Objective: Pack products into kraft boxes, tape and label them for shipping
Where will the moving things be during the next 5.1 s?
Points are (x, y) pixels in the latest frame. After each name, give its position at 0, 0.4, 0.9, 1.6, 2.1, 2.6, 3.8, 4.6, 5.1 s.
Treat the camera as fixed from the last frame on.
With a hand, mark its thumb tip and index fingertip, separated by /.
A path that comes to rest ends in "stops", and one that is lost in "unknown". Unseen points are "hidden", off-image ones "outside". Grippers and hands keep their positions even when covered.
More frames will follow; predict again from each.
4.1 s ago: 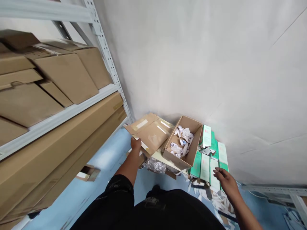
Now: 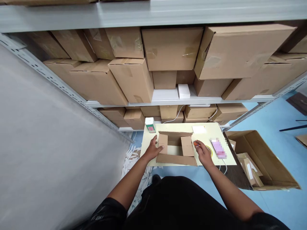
orange and blue tape dispenser: (206, 149) (206, 149) (206, 149) (206, 149) (206, 149) (206, 149) (209, 144) (195, 162) (172, 148)
left hand: (164, 147)/(158, 135) (164, 141)/(165, 137) (163, 149)/(163, 143) (161, 144)/(159, 137) (162, 143)/(159, 136) (155, 138)/(154, 134) (161, 138)/(161, 136) (184, 156)/(181, 160) (149, 145)/(149, 149)

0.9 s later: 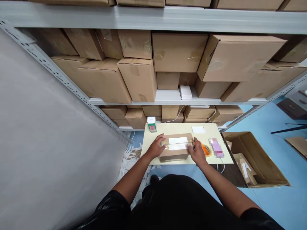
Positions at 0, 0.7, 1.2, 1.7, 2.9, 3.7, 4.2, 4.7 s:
orange and blue tape dispenser: (205, 150) (205, 150) (205, 150) (205, 150) (209, 142) (197, 157) (175, 144) (179, 142)
left hand: (166, 146)/(166, 140) (163, 142)/(160, 135) (164, 141)/(160, 134) (158, 136)/(156, 132) (165, 135)/(165, 133) (187, 151)/(184, 155) (153, 142)/(152, 146) (156, 146)/(156, 150)
right hand: (188, 145)/(192, 139) (189, 141)/(190, 140) (192, 144)/(192, 145) (192, 144)/(193, 144) (214, 143)/(210, 144) (200, 158)/(205, 163) (177, 144)/(184, 146) (178, 141)/(186, 141)

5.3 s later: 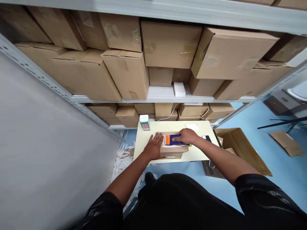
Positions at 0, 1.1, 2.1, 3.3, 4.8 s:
orange and blue tape dispenser: (175, 140) (175, 140) (203, 141) (198, 145) (198, 145)
right hand: (170, 139)/(179, 139) (174, 140)/(182, 141) (202, 139)/(207, 141) (186, 136)/(186, 139) unknown

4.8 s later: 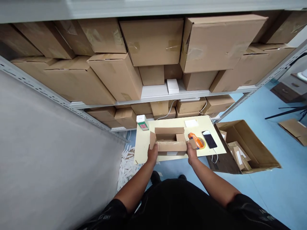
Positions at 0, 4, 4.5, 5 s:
small kraft shipping box: (171, 142) outside outside (151, 206)

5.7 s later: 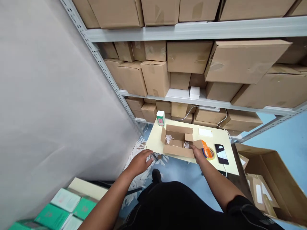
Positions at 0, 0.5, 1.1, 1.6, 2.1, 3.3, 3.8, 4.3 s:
green and white product carton: (161, 118) (161, 118) (160, 114) (158, 113) (168, 125) (174, 139) stops
left hand: (151, 159)/(155, 154) (152, 123)/(152, 121) (164, 116)/(161, 112) (155, 110)/(152, 107) (158, 123)/(153, 122) (162, 139)/(161, 133) (160, 139)/(160, 137) (165, 144)/(166, 143)

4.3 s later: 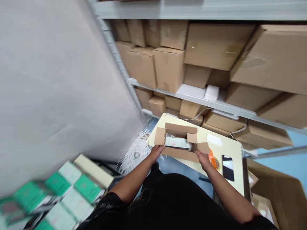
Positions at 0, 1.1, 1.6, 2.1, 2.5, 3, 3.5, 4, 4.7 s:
small kraft shipping box: (180, 142) (100, 192) (84, 208) (90, 201) (74, 207) (90, 205) (151, 167) (180, 148) (181, 144)
green and white product carton: (177, 142) (69, 222) outside outside outside outside (137, 178) (179, 151) (174, 139)
crumpled white paper with blue print: hidden hidden hidden outside outside outside (142, 180) (182, 154) (176, 142)
left hand: (167, 145)/(167, 143) outside unknown
right hand: (196, 149)/(198, 144) (93, 209)/(104, 198) outside/(80, 217) (73, 224)/(88, 210) (61, 227)/(74, 214) (81, 224)/(92, 212) (163, 185)/(166, 177) (195, 160)/(198, 154) (195, 162)/(195, 153)

